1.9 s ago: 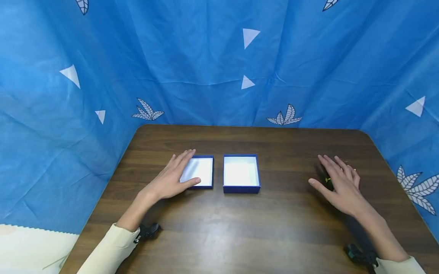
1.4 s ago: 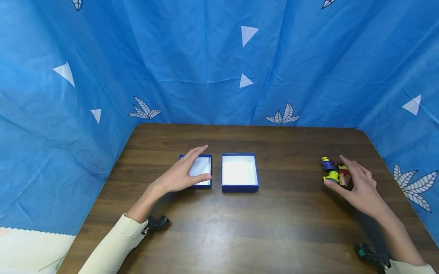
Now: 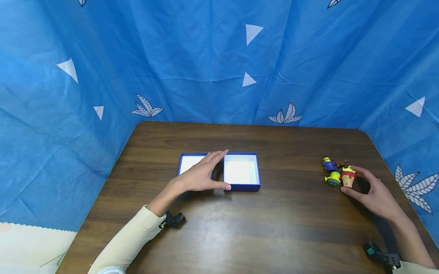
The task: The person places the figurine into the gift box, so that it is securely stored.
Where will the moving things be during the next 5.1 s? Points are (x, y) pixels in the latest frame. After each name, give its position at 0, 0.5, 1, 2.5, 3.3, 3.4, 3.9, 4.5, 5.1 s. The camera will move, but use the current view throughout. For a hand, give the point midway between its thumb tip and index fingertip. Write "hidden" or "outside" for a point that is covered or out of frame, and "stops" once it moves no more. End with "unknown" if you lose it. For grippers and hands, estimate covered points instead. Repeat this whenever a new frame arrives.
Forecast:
ice-cream-cone figurine with red hair and yellow crown: (348, 177) (349, 176) (351, 176) (330, 167) (307, 159) (305, 159) (294, 155) (287, 156) (290, 154)
right hand: (350, 176) (351, 177) (354, 176) (333, 170) (308, 160) (305, 160) (294, 158) (285, 156) (288, 154)

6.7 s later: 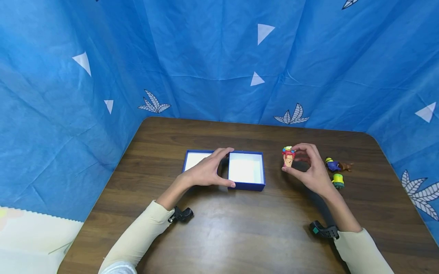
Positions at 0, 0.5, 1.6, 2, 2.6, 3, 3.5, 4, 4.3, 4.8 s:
ice-cream-cone figurine with red hair and yellow crown: (288, 156) (283, 155) (264, 157) (257, 160) (247, 163) (242, 165) (237, 167) (235, 170) (235, 172) (235, 174)
right hand: (289, 159) (286, 157) (266, 160) (258, 162) (247, 166) (242, 168) (237, 169) (236, 172) stops

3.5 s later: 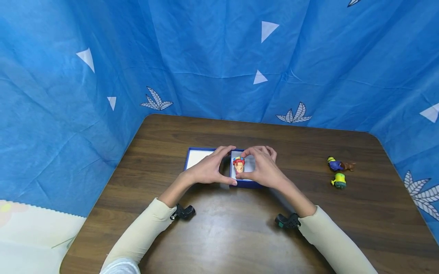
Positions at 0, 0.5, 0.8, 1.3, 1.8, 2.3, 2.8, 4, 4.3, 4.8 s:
right hand: (239, 167) (237, 170) (237, 171) (236, 173) (236, 171) (245, 167) (269, 157) (326, 166) (338, 173) (343, 174)

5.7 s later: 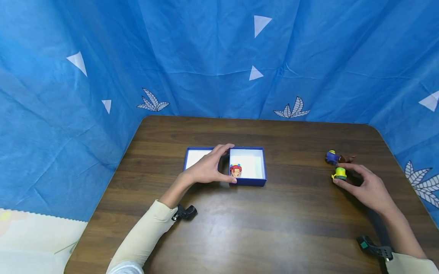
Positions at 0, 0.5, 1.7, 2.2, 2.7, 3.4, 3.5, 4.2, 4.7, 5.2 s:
yellow minion figurine with green base: (340, 174) (340, 173) (334, 169) (333, 171) (336, 171) (333, 168) (333, 168) (330, 167) (320, 165) (309, 162)
right hand: (341, 174) (342, 173) (337, 170) (336, 172) (340, 172) (339, 170) (340, 170) (336, 168) (326, 167) (314, 163)

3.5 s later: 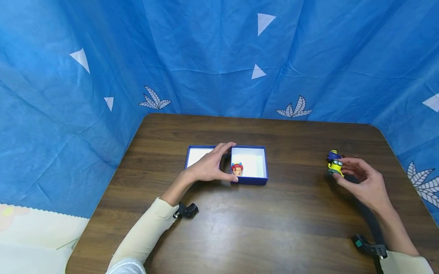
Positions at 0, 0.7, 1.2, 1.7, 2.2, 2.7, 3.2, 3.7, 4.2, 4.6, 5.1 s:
yellow minion figurine with green base: (335, 168) (332, 166) (322, 165) (311, 162) (296, 159) (281, 156) (270, 156) (259, 157) (250, 161) (248, 166) (248, 171)
right hand: (341, 170) (338, 168) (327, 167) (316, 163) (300, 160) (284, 156) (272, 156) (260, 158) (251, 162) (249, 166) (250, 169)

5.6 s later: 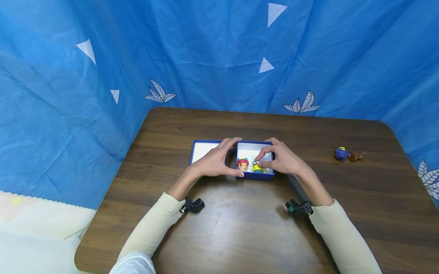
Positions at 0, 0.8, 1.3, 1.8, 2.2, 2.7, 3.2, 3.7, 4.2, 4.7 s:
right hand: (258, 165) (257, 163) (258, 166) (256, 165) (256, 165) (260, 158) (299, 150) (336, 149) (346, 150) (345, 152)

